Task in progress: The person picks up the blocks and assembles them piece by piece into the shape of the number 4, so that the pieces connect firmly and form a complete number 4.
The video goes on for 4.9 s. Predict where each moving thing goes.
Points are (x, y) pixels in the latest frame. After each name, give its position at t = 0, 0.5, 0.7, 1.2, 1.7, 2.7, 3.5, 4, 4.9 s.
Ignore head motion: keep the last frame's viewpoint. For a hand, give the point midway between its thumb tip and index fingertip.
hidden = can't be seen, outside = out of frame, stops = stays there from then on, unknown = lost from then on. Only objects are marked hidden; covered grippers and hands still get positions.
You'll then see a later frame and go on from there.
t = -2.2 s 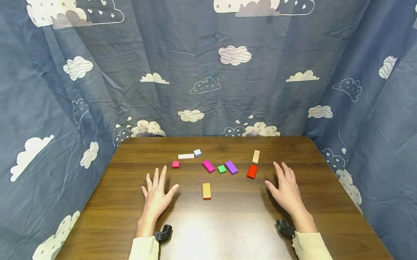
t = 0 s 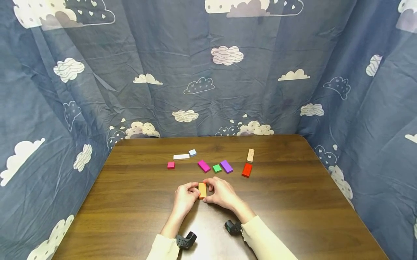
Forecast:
orange rectangular block: (203, 190) (203, 191) (207, 191) (215, 193) stops
left hand: (204, 188) (207, 187) (210, 188) (217, 190) (219, 191) stops
right hand: (209, 191) (210, 191) (213, 192) (221, 194) (222, 196) (223, 195) (224, 195) (227, 186) (234, 164)

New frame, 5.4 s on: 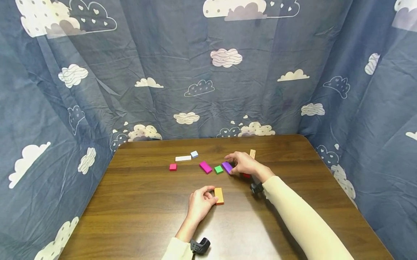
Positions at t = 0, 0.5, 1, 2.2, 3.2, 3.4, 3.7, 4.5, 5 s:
purple rectangular block: (228, 168) (228, 168) (228, 167) (231, 167) (229, 170) (227, 173) (225, 176) (220, 179) (218, 180)
right hand: (233, 165) (232, 167) (234, 168) (236, 167) (234, 171) (232, 173) (230, 177) (225, 180) (223, 180)

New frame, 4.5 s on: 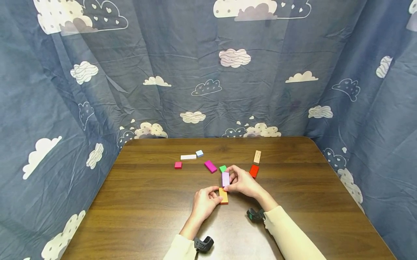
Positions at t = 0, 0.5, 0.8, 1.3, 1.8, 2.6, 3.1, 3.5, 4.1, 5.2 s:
right hand: (230, 180) (228, 180) (228, 181) (228, 181) (229, 180) (228, 180) (228, 180) (229, 179) (231, 168) (230, 168)

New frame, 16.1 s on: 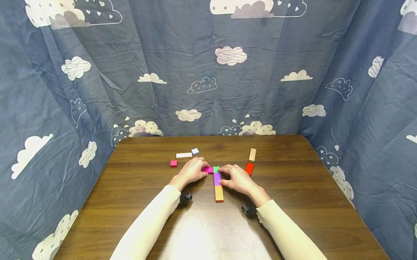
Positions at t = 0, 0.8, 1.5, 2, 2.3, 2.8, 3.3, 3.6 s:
left hand: (215, 170) (215, 171) (217, 177) stops
right hand: (225, 176) (229, 171) (245, 170) (252, 171) stops

